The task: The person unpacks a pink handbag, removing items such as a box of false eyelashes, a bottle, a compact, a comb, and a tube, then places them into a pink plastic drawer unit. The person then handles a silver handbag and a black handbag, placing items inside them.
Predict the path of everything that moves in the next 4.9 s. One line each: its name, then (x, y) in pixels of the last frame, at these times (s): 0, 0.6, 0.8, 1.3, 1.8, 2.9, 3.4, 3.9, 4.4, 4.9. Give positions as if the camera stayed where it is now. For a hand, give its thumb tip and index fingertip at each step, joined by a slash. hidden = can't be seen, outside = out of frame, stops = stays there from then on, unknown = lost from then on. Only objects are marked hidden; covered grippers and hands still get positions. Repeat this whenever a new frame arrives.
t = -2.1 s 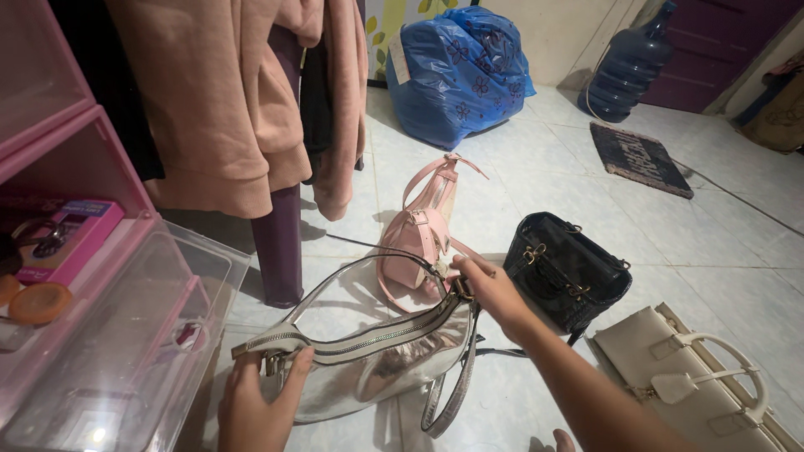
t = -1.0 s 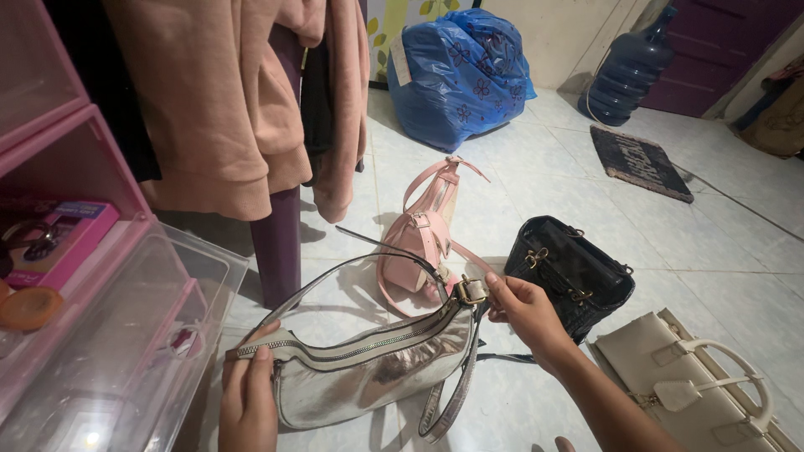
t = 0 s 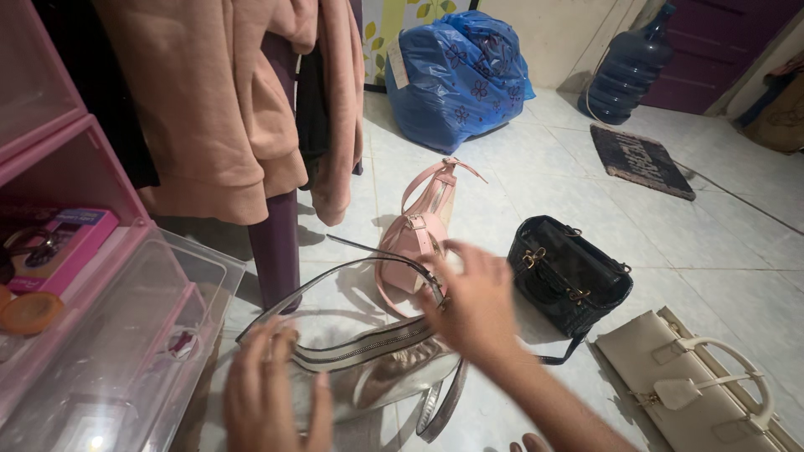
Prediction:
silver handbag: (364, 367) (363, 359) (371, 360) (364, 373) (391, 380) (371, 364) (374, 364) (380, 366) (354, 351) (354, 351)
left hand: (317, 373)/(287, 328) (450, 317)/(445, 310) (450, 314)/(443, 317) (400, 341)/(394, 343) (317, 358)/(315, 352) (330, 401)/(322, 389) (341, 403)/(320, 408) (334, 414)/(319, 405) (247, 402)/(244, 385) (102, 393)/(112, 378)
right hand: (419, 295)/(423, 258) (463, 333)/(455, 292) (464, 334)/(458, 288) (451, 309)/(463, 294) (443, 314)/(461, 293) (395, 384)/(398, 354) (402, 409)/(397, 312) (404, 409)/(398, 322) (295, 315)/(290, 307) (201, 318)/(211, 323)

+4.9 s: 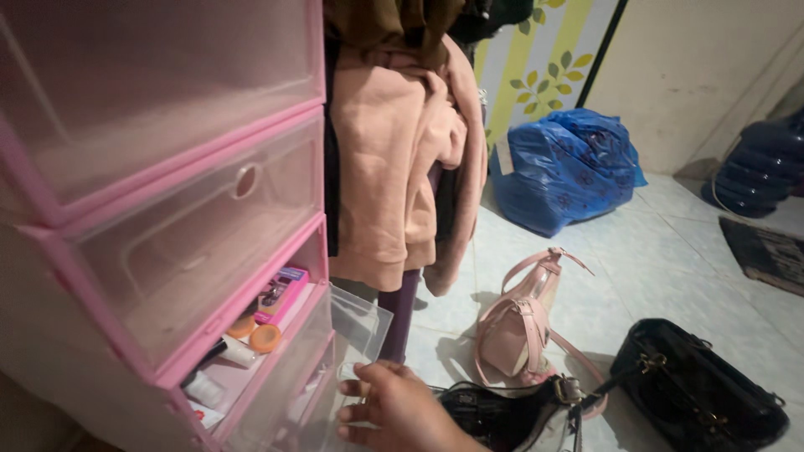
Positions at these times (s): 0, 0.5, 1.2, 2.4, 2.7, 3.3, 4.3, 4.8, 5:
silver handbag: (502, 421) (502, 421) (502, 421) (502, 421) (502, 421) outside outside (577, 442) outside
clear plastic drawer door with finger hole: (286, 383) (261, 342) (252, 343) (253, 350) stops
clear plastic drawer door with finger hole: (345, 358) hidden hidden (294, 411) (313, 416) (330, 444) stops
small white bottle with gold label: outside outside outside outside outside outside outside (565, 441) outside
left hand: (268, 408)/(268, 396) (223, 390)/(226, 389) outside/(219, 384) outside/(241, 433) outside/(279, 445) outside (463, 369)/(432, 337) (460, 380)/(429, 338) (450, 446)/(440, 397)
right hand: (361, 367)/(362, 372) (281, 280)/(266, 296) (260, 301)/(264, 316) (293, 366)/(308, 379) (333, 405)/(359, 390) (524, 411)/(500, 392) outside/(688, 433) (711, 421)/(693, 387) (632, 431)/(624, 413)

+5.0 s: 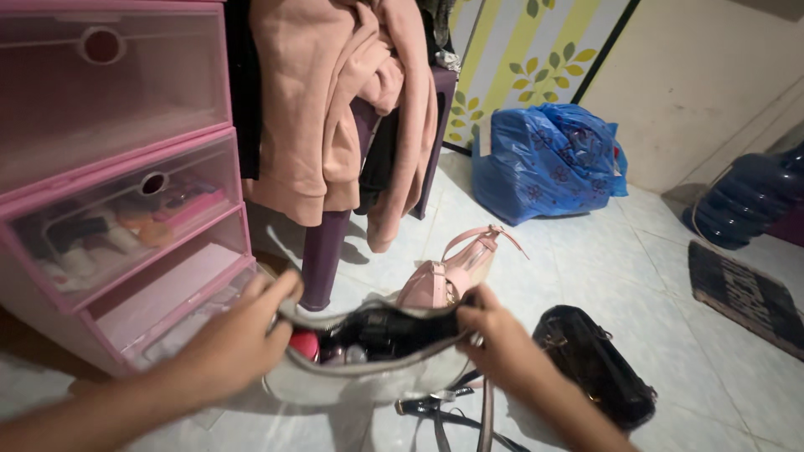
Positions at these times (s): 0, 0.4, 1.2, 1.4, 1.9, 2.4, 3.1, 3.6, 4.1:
silver handbag: (371, 355) (344, 362) (356, 369) (358, 368) (351, 366) (368, 369) stops
small white bottle with gold label: (347, 357) (325, 374) (327, 390) (327, 392) (335, 373) (284, 294) (141, 300) (113, 304) (113, 304)
left hand: (288, 325)/(295, 287) (271, 353)/(258, 315) (286, 357)/(294, 313) (289, 356)/(297, 312) (280, 357)/(293, 310) (216, 352)/(210, 324) (178, 365)/(165, 335) (209, 356)/(219, 333) (266, 359)/(276, 336)
right hand: (457, 349)/(454, 333) (425, 366)/(422, 345) (340, 404)/(331, 377) (338, 409)/(330, 380) (332, 381)/(342, 358) (309, 307)/(315, 294) (150, 316)/(174, 293) (308, 296)/(301, 299) (331, 384)/(328, 368)

